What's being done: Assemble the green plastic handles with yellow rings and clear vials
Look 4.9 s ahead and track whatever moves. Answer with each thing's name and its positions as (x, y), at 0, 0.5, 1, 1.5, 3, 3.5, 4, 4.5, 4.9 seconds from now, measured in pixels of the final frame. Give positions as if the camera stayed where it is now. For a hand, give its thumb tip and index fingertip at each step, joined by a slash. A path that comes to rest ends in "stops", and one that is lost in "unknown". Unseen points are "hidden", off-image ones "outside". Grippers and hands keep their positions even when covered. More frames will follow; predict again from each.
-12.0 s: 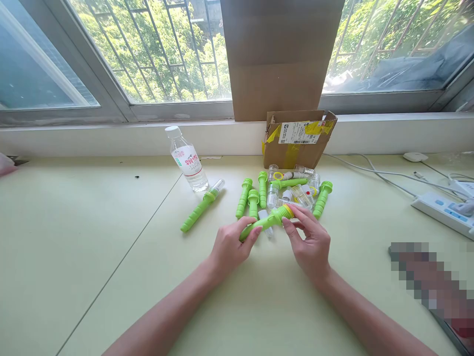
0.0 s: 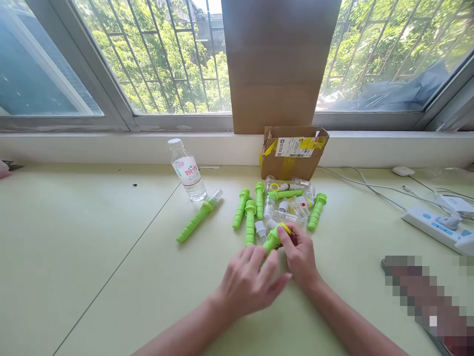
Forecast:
green ribbed plastic handle: (264, 253) (265, 244) (267, 241) stops
left hand: (286, 275)/(277, 258) (264, 252)/(263, 244) (262, 248)/(261, 239) stops
right hand: (279, 228)/(278, 234) (282, 227)/(284, 227) (284, 229)/(286, 224) (285, 228)/(287, 222) (293, 225)/(284, 216) (293, 227)/(283, 216) (283, 231)/(279, 216) (282, 233)/(280, 218) (286, 228)/(282, 219)

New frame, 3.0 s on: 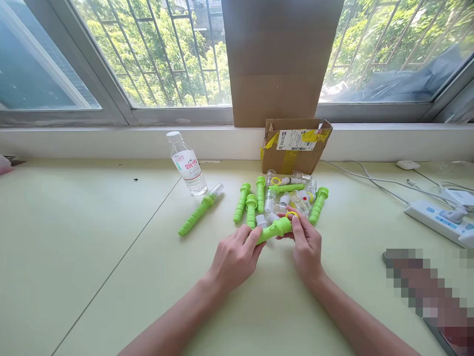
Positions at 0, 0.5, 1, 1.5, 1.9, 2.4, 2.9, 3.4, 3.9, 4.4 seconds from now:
green ribbed plastic handle: (268, 233) (268, 233) (267, 232) (266, 236) (268, 233) (272, 237) (275, 239) (275, 238) (277, 239) (275, 245)
yellow plastic ring: (292, 216) (291, 217) (288, 220) (288, 222) (290, 221) (293, 224) (297, 227) stops
left hand: (261, 241)/(262, 232) (261, 241)/(261, 232) (261, 240)/(261, 231) (262, 242)/(263, 233) (263, 242)/(263, 232) (267, 246)/(267, 236) (269, 248)/(269, 238) (266, 247)/(267, 238) (263, 249)/(267, 238) (275, 261)/(275, 246)
right hand: (294, 219)/(285, 210) (294, 220)/(284, 210) (284, 225)/(280, 210) (283, 227)/(281, 212) (287, 222)/(283, 213) (289, 230)/(285, 216) (290, 235)/(290, 219) (290, 237)/(297, 232) stops

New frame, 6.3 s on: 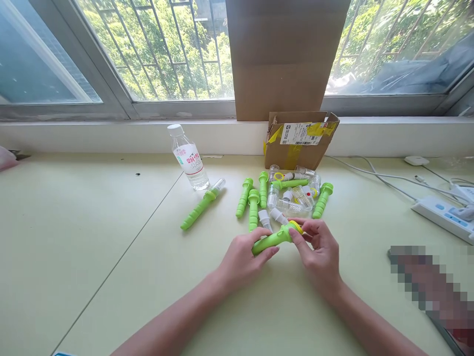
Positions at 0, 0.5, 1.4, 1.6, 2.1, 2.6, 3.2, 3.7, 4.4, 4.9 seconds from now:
left hand: (277, 248)/(274, 240) (277, 247)/(274, 240) (280, 241)/(277, 243) (279, 240)/(277, 243) (281, 246)/(278, 243) (283, 252)/(270, 250) (283, 248)/(270, 248) (277, 239)/(274, 255) (279, 245)/(271, 247) (276, 240)/(269, 251)

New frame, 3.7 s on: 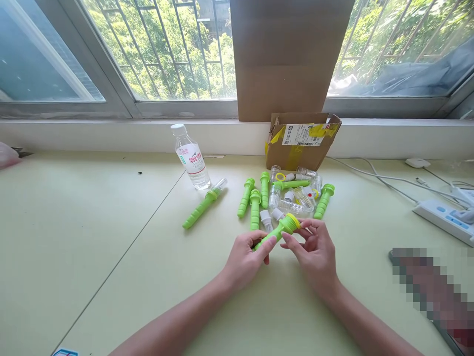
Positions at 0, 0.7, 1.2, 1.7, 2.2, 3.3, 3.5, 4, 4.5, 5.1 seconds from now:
left hand: (279, 239)/(276, 255) (281, 245)/(272, 247) (278, 240)/(271, 251) (281, 244)/(272, 243) (276, 237)/(272, 243) (280, 244)/(270, 245) (279, 243)/(270, 246) (279, 243)/(271, 246) (278, 243)/(271, 247) (277, 240)/(277, 247)

